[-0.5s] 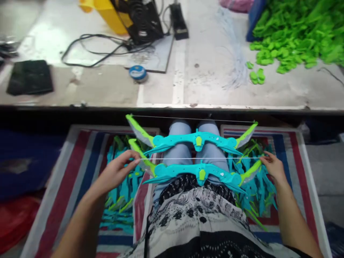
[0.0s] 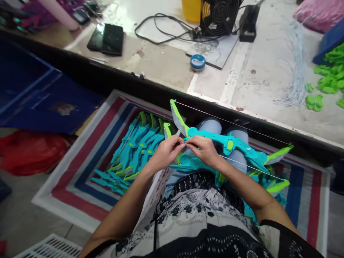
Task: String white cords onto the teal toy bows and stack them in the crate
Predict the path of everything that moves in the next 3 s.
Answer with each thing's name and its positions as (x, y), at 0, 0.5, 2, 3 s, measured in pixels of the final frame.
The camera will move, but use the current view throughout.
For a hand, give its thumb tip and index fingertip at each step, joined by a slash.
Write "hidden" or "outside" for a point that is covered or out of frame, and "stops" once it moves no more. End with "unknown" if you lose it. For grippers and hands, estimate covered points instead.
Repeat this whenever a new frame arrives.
teal toy bow with green tips: (219, 176) (219, 178) (217, 193) (216, 191)
white cord: (236, 162) (235, 166) (235, 173) (234, 174)
left hand: (185, 145)/(183, 149) (158, 121)/(162, 129) (160, 128)/(164, 131) (160, 129)/(164, 132)
right hand: (183, 144)/(181, 145) (179, 137)/(178, 140) (166, 133)/(168, 133) (165, 132)/(167, 132)

